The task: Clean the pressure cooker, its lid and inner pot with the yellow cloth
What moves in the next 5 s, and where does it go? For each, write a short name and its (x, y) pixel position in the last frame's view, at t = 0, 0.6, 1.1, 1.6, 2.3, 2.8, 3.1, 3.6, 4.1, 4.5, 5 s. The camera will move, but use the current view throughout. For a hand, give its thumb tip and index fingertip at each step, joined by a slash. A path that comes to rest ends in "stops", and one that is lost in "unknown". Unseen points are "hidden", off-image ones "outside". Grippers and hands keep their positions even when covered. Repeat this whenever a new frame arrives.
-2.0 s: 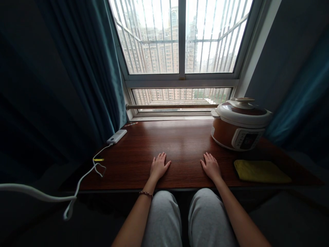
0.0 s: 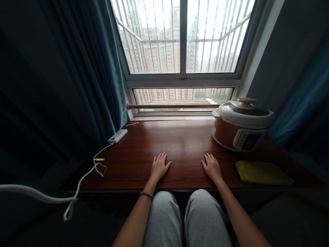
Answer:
yellow cloth: (263, 173) (263, 173) (263, 173) (263, 173) (263, 173) (263, 173) (263, 173) (263, 173) (249, 173) (195, 169) (189, 168)

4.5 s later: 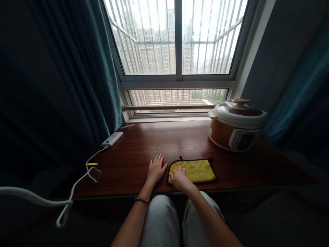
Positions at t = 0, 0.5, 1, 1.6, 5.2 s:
yellow cloth: (192, 171) (186, 170) (183, 172) (183, 172) (159, 175)
brown and white pressure cooker: (236, 126) (236, 126) (236, 126) (236, 126) (191, 128)
left hand: (167, 163)/(164, 156) (181, 175)/(184, 164) (180, 181)/(182, 169) (179, 180)/(182, 169) unknown
right hand: (171, 173)/(172, 174) (185, 166)/(185, 160) (184, 175)/(183, 168) (182, 178)/(182, 170) (216, 113)/(214, 115)

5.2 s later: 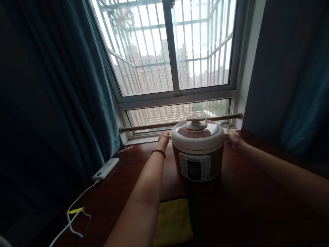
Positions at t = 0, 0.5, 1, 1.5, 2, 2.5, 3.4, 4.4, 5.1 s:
yellow cloth: (166, 222) (166, 222) (166, 222) (142, 222) (126, 224) stops
brown and white pressure cooker: (198, 150) (134, 158) stops
right hand: (227, 128)/(224, 131) (160, 131)/(158, 133) (168, 186)/(170, 184) (174, 196)/(173, 203) (181, 177)/(172, 179) (181, 177)/(170, 186) (182, 179)/(178, 187) (186, 179)/(179, 188) (186, 178)/(179, 189)

